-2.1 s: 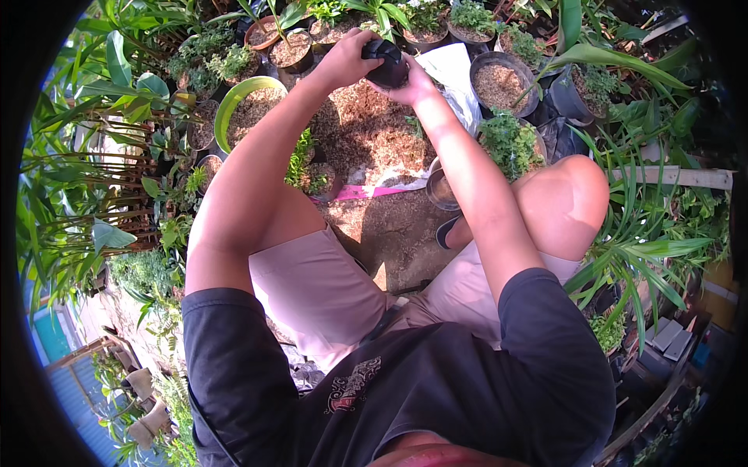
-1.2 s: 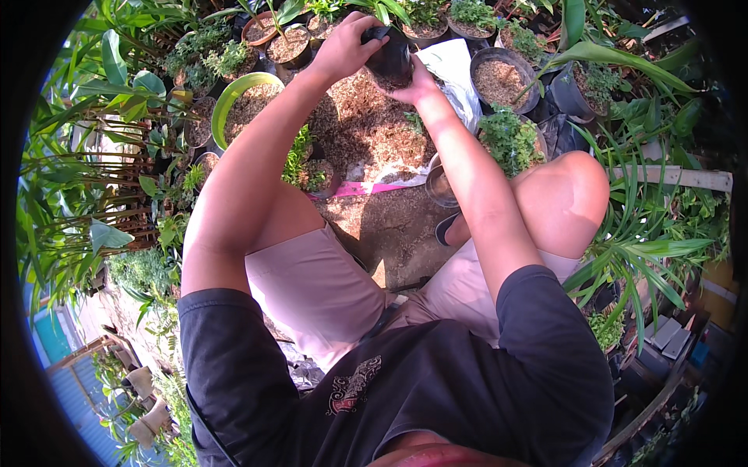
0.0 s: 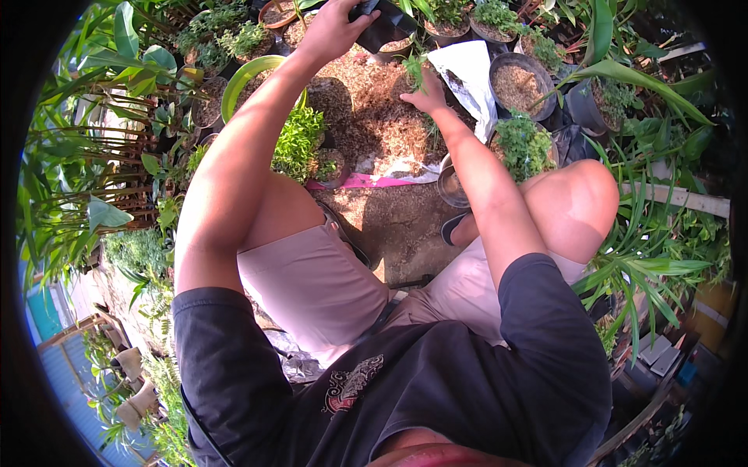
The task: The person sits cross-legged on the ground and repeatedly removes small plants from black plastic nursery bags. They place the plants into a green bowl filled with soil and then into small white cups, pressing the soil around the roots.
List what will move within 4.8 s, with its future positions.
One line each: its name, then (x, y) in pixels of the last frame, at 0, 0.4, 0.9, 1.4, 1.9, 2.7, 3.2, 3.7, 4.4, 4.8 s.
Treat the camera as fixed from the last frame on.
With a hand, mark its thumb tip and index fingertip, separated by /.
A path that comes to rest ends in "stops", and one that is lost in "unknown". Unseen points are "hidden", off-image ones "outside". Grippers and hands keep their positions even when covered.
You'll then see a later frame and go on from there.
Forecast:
small black plastic nursery bag: (386, 25) (380, 22) (375, 23) (361, 19) (352, 19) (348, 19) (349, 22) (348, 23) (365, 47) (388, 53)
small seedling with root ball: (417, 74) (419, 63) (404, 100) (396, 127) (395, 107) stops
left hand: (377, 14)/outside (373, 12)/outside (369, 10)/outside (357, 5)/outside (344, 3)/outside (343, 3)/outside (343, 3)/outside (341, 10)/(334, 2) (352, 33)/(356, 15) (378, 44)/(374, 36)
right hand: (402, 94)/(414, 66) (406, 81)/(419, 59) (415, 95)/(407, 75) (387, 109)/(408, 82) (387, 94)/(402, 72) (398, 89)/(415, 63) (399, 96)/(413, 74) (398, 68)/(408, 60) (390, 34)/(397, 33) (404, 42)/(409, 41)

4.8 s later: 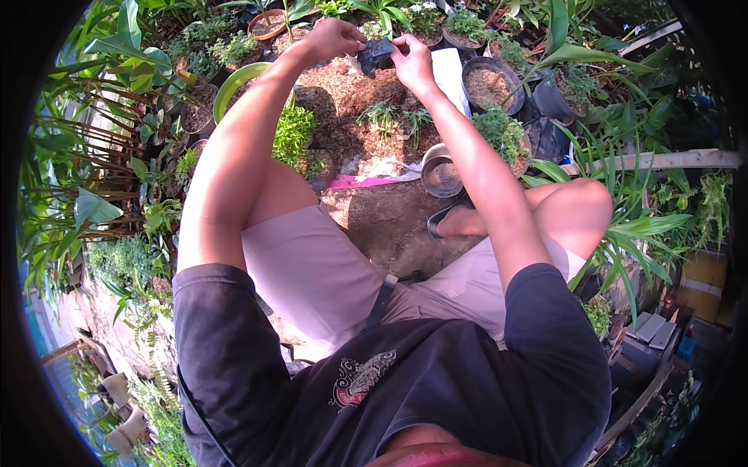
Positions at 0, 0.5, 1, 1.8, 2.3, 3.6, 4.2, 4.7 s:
small black plastic nursery bag: (375, 55) (361, 46) (366, 60) (373, 29) (419, 55) (545, 136) hidden hidden
left hand: (367, 47)/(362, 41) (352, 42)/(354, 34) (372, 46)/(373, 36) (374, 42)/(358, 46) (397, 32)/(390, 36) (380, 53)/(372, 54) (265, 101)/(261, 94) (187, 154)/(184, 147)
right hand: (388, 47)/(392, 46) (395, 64)/(397, 60) (373, 62)/(382, 52) (401, 57)/(414, 37) (428, 57)/(427, 61) (529, 120)/(533, 121) (336, 127)/(337, 122) (310, 209)/(309, 190)

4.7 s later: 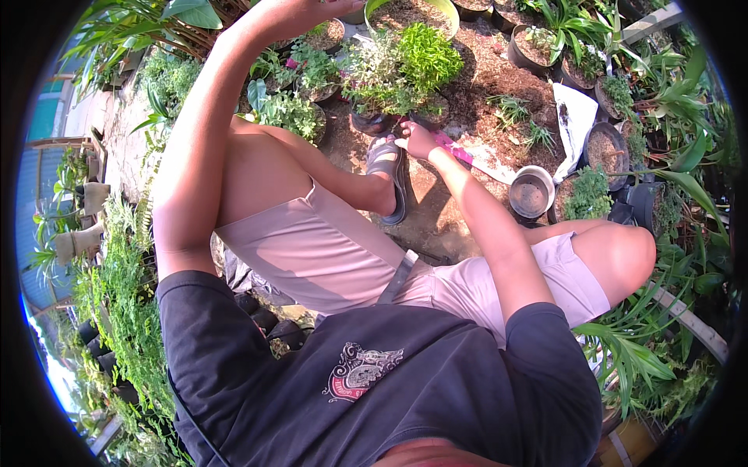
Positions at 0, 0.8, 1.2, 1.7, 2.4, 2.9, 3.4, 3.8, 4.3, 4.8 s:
larger black plastic nursery bag: (430, 113) (431, 115) (432, 114) (447, 130) (547, 93) (562, 72) (549, 77) (555, 74) (571, 44) (595, 48)
feathery green plant with root ball: (424, 99) (428, 101) (430, 98) (468, 95) (579, 49) (618, 58) (616, 91) (597, 104) (607, 74) (612, 74)
left hand: (355, 5)/outside (292, 8)/outside outside outside (534, 45)/(527, 17) (523, 93)/(532, 36) (536, 74)/(526, 36) (517, 66)/(534, 30) (567, 61)/(564, 6) (601, 57)/(594, 2)
right hand: (393, 142)/(402, 125) (421, 128)/(453, 113) (416, 123)/(448, 109) (442, 136)/(469, 115) (541, 88)/(551, 77) (556, 67)/(551, 60) (571, 77)/(542, 63) (571, 83)/(547, 62) (583, 52)/(558, 32) (603, 27)/(587, 14)

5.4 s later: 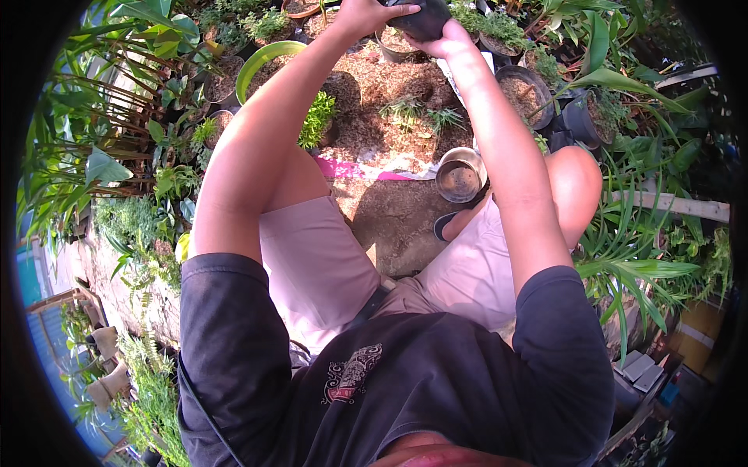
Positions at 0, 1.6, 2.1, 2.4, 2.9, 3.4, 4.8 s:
larger black plastic nursery bag: (420, 16) (387, 17) (387, 13) (381, 14) (381, 14) (391, 10) (391, 29)
feathery green plant with root ball: (470, 20) hidden hidden hidden hidden hidden (437, 15)
left hand: (418, 8)/outside (393, 17)/outside (386, 5)/outside (396, 5)/outside (396, 3)/outside outside (397, 28)/outside
right hand: outside (399, 1)/(380, 1) outside outside outside outside (414, 21)/(400, 16)

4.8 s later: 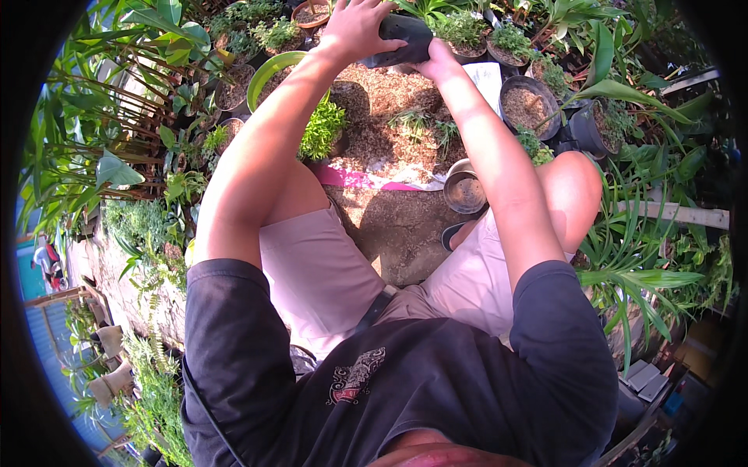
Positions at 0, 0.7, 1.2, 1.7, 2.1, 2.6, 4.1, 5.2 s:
larger black plastic nursery bag: (400, 41) (384, 53) (380, 56) (385, 58) (397, 38) (395, 27) (383, 31) (385, 27)
feathery green plant with root ball: (444, 27) (428, 22) (420, 28) (431, 33) (423, 55) (414, 81) (434, 97) (426, 79)
left hand: (405, 40)/outside (388, 60)/(365, 39) (397, 67)/(365, 48) (399, 53)/(369, 49) (370, 29)/(377, 24) (400, 17)/outside outside outside
right hand: (422, 33)/(408, 28) (412, 26)/(391, 40) (391, 32)/(378, 42) (412, 32)/(385, 42) (415, 26)/(391, 27) (401, 30)/(381, 39) (397, 54)/(392, 49) (413, 63)/(410, 53)

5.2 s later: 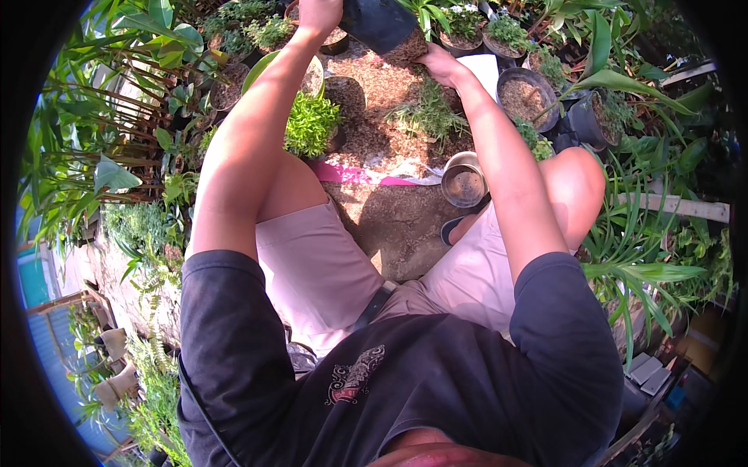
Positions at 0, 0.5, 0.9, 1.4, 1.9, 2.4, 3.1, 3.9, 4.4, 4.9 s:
larger black plastic nursery bag: (378, 21) (354, 13) (337, 9) (329, 15) (319, 22) (312, 25) (300, 25) (305, 26) (311, 25) (342, 39)
feathery green plant with root ball: (421, 72) (413, 61) (406, 59) (394, 88) (370, 106) (365, 127) (352, 119) (352, 108) stops
left hand: outside outside outside outside outside outside outside outside outside (341, 15)/(335, 11)
right hand: (408, 57)/(404, 47) (410, 57)/(406, 48) (407, 60)/(407, 52) (401, 74)/(397, 70) (370, 102)/(370, 103) (359, 99)/(374, 86) (335, 111)/(362, 96) (358, 89)/(359, 69) (361, 82)/(364, 64) (388, 31)/(392, 31)

